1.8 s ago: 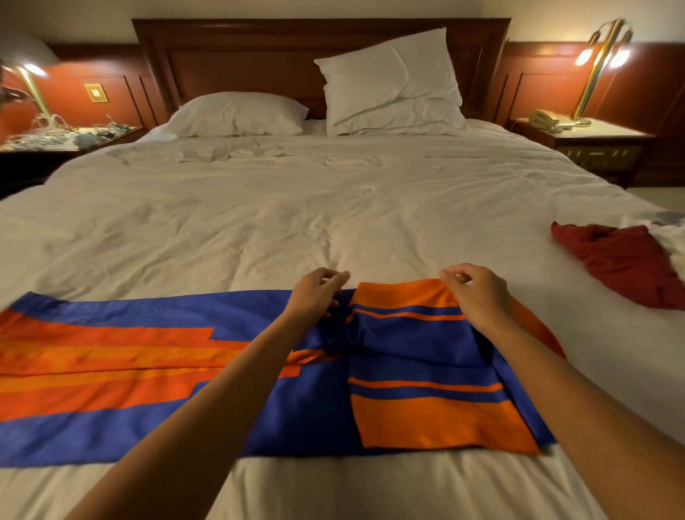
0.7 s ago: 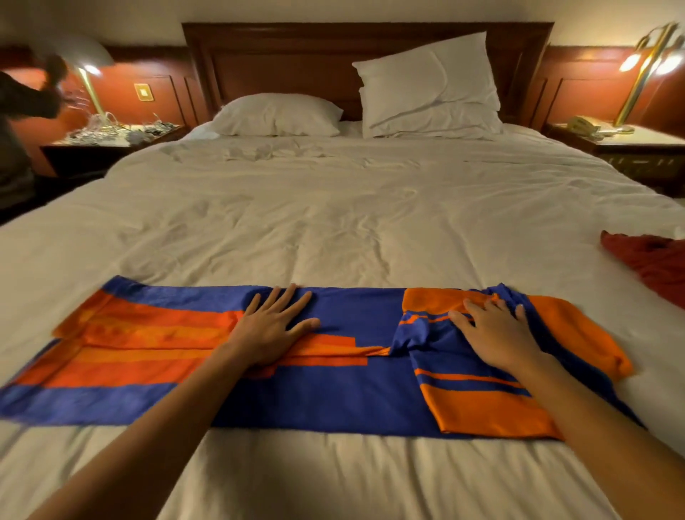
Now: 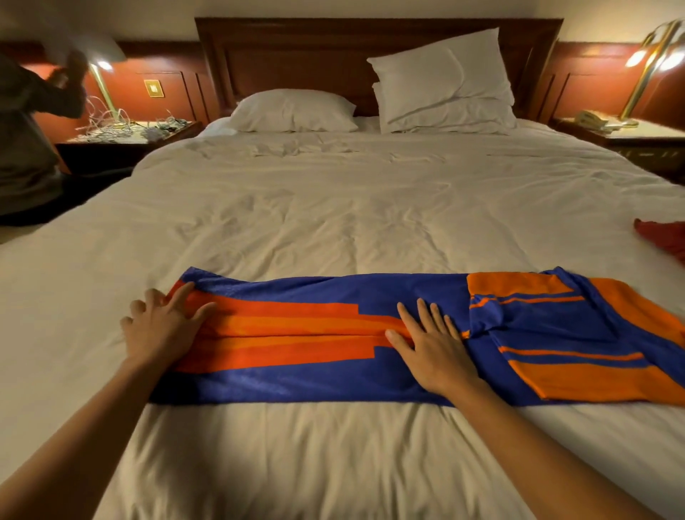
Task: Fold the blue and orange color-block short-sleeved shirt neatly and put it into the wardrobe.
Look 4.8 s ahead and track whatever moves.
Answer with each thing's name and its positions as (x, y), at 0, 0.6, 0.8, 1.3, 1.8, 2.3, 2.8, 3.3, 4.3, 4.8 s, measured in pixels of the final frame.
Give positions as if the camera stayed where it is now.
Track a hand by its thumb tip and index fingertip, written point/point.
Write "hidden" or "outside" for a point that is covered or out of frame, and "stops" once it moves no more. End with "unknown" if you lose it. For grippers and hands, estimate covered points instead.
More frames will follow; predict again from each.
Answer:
blue and orange polo shirt: (391, 339) (393, 336) (402, 337) (489, 339) (489, 340) (480, 342) (478, 344) (492, 338) (487, 338) (444, 324)
left hand: (212, 304)/(189, 285) (195, 301)/(178, 316) (217, 279)/(199, 291) (433, 271)/(426, 279) (409, 318)/(389, 293) (380, 284)/(368, 268) (356, 278)/(348, 266) (387, 317)/(370, 289) (383, 315)/(370, 289) (306, 259)/(323, 270)
right hand: (391, 333)/(402, 302) (414, 333)/(423, 302) (412, 333)/(421, 302) (482, 292)/(457, 299) (459, 325)/(473, 275) (446, 279)/(451, 271) (451, 280)/(451, 262) (444, 332)/(450, 302) (575, 318)/(591, 319) (461, 220)/(461, 220)

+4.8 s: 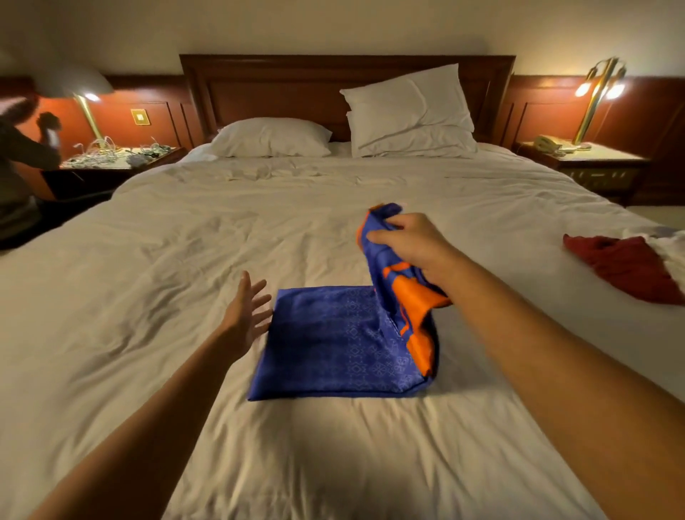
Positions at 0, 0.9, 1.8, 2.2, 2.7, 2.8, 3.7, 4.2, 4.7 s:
blue and orange polo shirt: (359, 327) (325, 346) (370, 342) (359, 349) (359, 352) (359, 354) (357, 361) (361, 364) (360, 367)
left hand: (244, 273)/(266, 283) (296, 327)/(242, 270) (334, 321)/(307, 298) (304, 358)/(278, 332) (286, 358)/(266, 374) (283, 360)/(263, 374) (279, 295)/(273, 309) (286, 281)/(294, 278) (328, 269)/(334, 287)
right hand: (369, 237)/(373, 237) (314, 300)/(323, 274) (426, 349)/(441, 330) (414, 366)/(432, 330) (420, 360)/(431, 337) (425, 364)/(434, 342) (397, 299)/(408, 293) (392, 287)/(402, 273) (392, 295)/(391, 313)

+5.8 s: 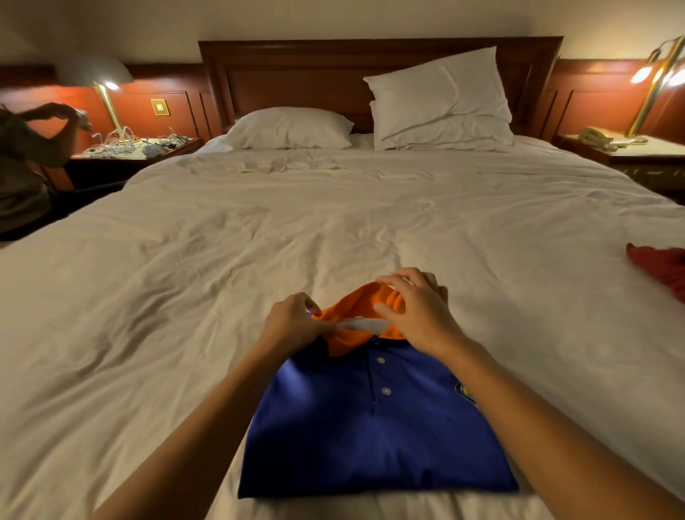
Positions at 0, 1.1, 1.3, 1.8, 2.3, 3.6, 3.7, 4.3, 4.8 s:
left hand: (342, 326)/(319, 315) (325, 299)/(322, 308) (327, 304)/(310, 298) (333, 300)/(327, 318) (318, 325)/(316, 318) (344, 292)/(328, 283) (338, 284)/(328, 285) (392, 314)/(367, 329) (407, 346)/(395, 341)
right hand: (374, 304)/(376, 277) (331, 273)/(351, 290) (327, 273)/(342, 289) (328, 274)/(342, 289) (332, 266)/(352, 285) (368, 301)/(376, 295) (380, 305)/(385, 299) (406, 292)/(412, 308) (374, 275)/(392, 285)

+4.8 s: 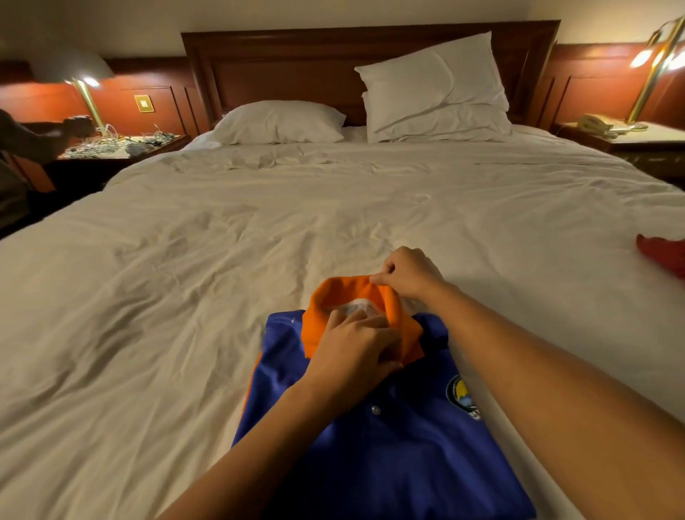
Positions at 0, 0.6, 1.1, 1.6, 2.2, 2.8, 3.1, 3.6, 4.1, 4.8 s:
blue and orange polo shirt: (372, 418) (367, 414) (366, 409) (364, 406) (359, 430) (363, 416) (363, 412) (365, 414) (366, 414) (369, 421)
left hand: (406, 359)/(392, 354) (311, 313)/(308, 302) (295, 291)/(285, 304) (269, 338)/(251, 346) (244, 425)/(207, 457) (279, 328)/(276, 334) (277, 321)/(271, 327) (304, 303)/(310, 289) (332, 295)/(333, 288) (389, 336)/(375, 342)
right hand: (368, 278)/(388, 288) (408, 299)/(405, 290) (414, 296)/(431, 286) (437, 341)/(448, 330) (454, 471)/(469, 423) (420, 329)/(435, 344) (421, 324)/(434, 329) (391, 304)/(411, 309) (381, 291)/(397, 300) (371, 292)/(391, 299)

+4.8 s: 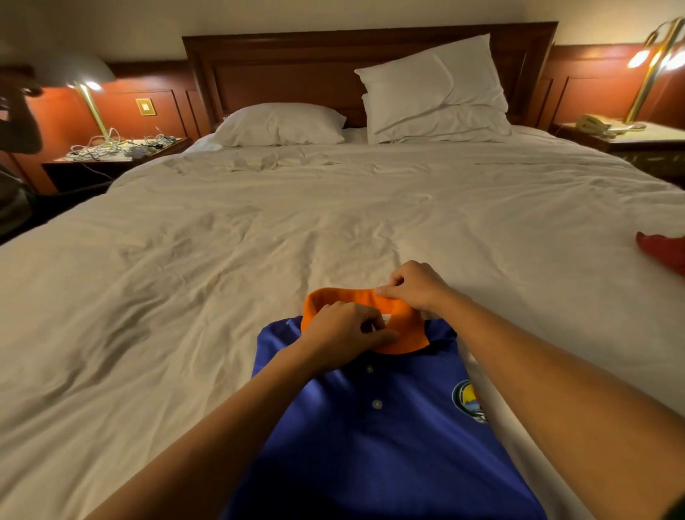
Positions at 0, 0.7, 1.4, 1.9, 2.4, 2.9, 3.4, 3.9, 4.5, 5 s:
blue and orange polo shirt: (375, 416) (371, 412) (362, 411) (362, 416) (361, 410) (369, 426) (329, 275) outside hidden hidden
left hand: (394, 331)/(380, 338) (285, 321)/(277, 314) (282, 379)/(258, 359) (314, 378)/(303, 361) (284, 335)/(284, 323) (328, 330)/(310, 344) (274, 221)/(274, 222) outside unknown
right hand: (375, 290)/(395, 296) (420, 321)/(432, 333) (441, 412)/(455, 394) (401, 404)/(413, 374) (416, 324)/(432, 322) (391, 340)/(416, 343) (378, 234)/(407, 230) outside unknown

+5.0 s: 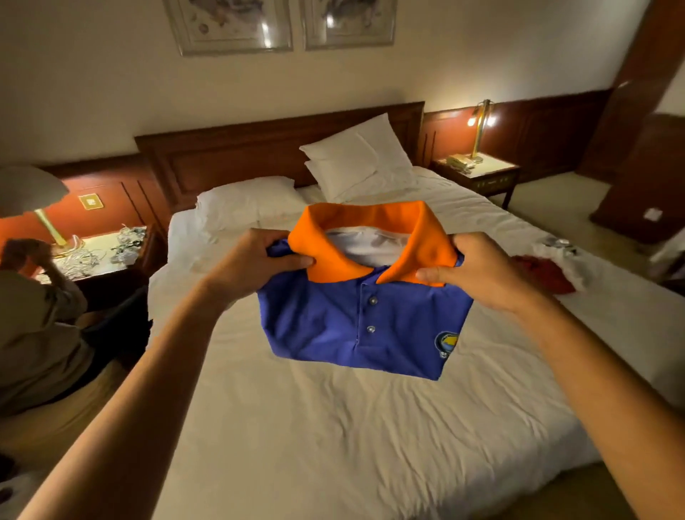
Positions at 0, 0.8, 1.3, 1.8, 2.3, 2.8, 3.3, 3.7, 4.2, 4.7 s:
blue and orange polo shirt: (366, 300) outside hidden hidden hidden hidden hidden hidden hidden hidden
left hand: (310, 262)/(314, 250) outside unknown
right hand: (413, 275)/(437, 269) outside unknown

